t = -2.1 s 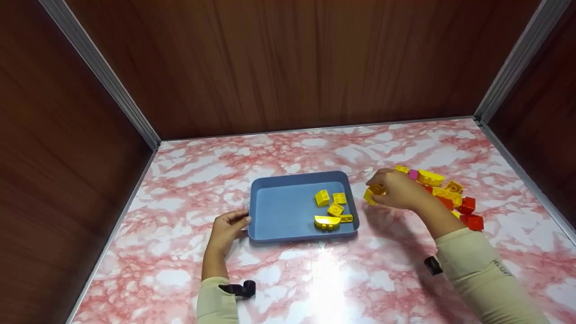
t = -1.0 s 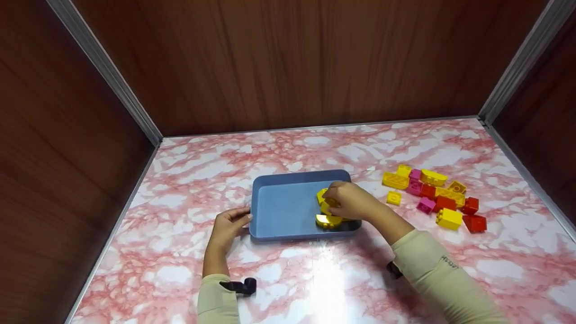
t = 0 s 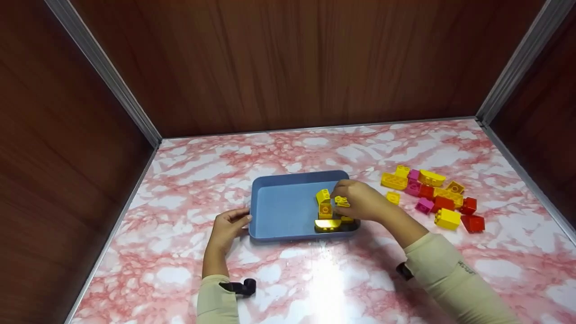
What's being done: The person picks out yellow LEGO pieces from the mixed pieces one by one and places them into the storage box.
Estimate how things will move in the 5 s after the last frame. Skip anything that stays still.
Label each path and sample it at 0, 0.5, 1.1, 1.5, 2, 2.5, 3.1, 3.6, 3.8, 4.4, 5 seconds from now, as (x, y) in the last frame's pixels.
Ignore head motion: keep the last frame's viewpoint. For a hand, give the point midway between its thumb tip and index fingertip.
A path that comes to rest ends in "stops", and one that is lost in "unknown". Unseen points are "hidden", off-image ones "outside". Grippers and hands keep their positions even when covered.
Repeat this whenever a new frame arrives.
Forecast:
small flat yellow square piece: (392, 198) (392, 198) (392, 198) (391, 198) (391, 198) (389, 196) (376, 194) (354, 203) (346, 206) stops
right hand: (337, 201) (362, 193) (386, 197) (390, 197) (390, 198) (388, 196) (374, 195) (352, 204) (344, 207) (341, 209) (350, 203)

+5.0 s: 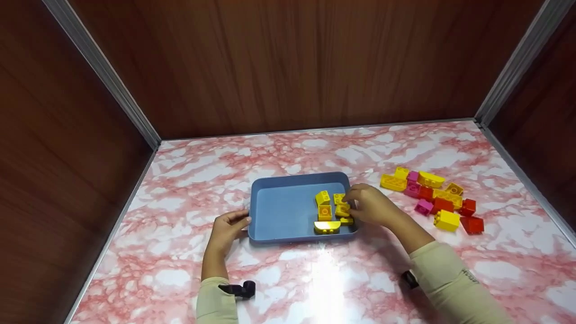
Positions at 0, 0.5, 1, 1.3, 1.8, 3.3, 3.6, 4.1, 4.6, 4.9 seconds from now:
long dark yellow brick: (393, 183) (393, 183) (384, 183) (385, 181) (386, 182) (345, 198) (340, 200) stops
right hand: (350, 205) (366, 193) (381, 182) (387, 181) (387, 182) (343, 197) (337, 200) (337, 199) (343, 198) (349, 200)

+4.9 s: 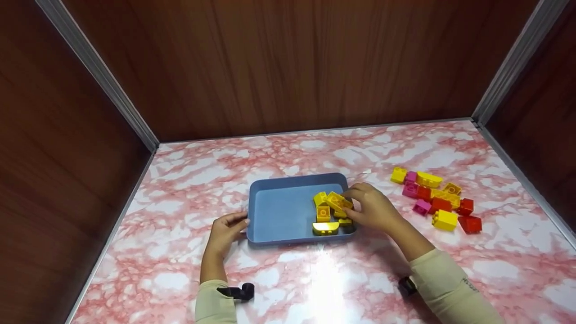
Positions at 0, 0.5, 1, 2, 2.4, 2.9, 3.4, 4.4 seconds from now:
bright yellow chunky brick: (445, 220) (445, 220) (444, 220) (443, 220) (442, 219) (439, 221) (421, 215) (371, 215)
right hand: (347, 201) (369, 205) (407, 200) (446, 214) (446, 216) (444, 215) (427, 211) (375, 212)

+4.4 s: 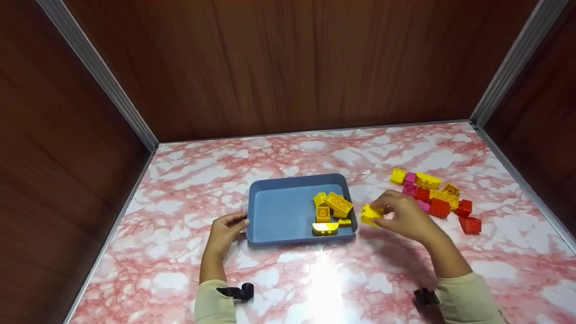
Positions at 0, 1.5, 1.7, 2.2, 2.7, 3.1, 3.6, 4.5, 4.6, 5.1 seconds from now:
bright yellow chunky brick: (371, 215) (342, 225) stops
bright yellow square brick: (398, 176) (398, 176) (398, 176) (398, 176) (398, 176) (396, 175) (390, 181) (374, 193) (372, 196) (362, 205)
right hand: (375, 213) (352, 220) (354, 218) (371, 207) (396, 178) (395, 172) (389, 177) (372, 193) (371, 196) (361, 204)

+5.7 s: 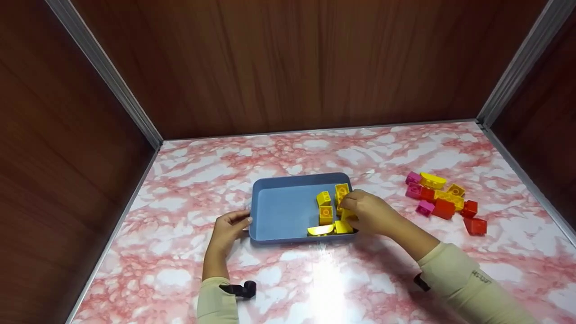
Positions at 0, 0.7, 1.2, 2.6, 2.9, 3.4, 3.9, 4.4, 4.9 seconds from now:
long dark yellow brick: (449, 198) (449, 198) (449, 198) (449, 196) (448, 197) (447, 196) (447, 190) (431, 189) (402, 194)
right hand: (348, 212) (349, 209) (361, 206) (454, 195) (452, 200) (451, 197) (452, 190) (436, 189) (408, 193)

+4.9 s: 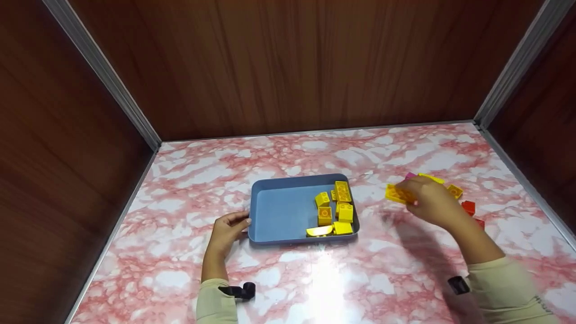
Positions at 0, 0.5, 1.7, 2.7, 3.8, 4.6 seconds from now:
long dark yellow brick: (400, 194) (366, 208) (321, 225) stops
right hand: (406, 193) (371, 207) (334, 223) (403, 200) (432, 177) (442, 173)

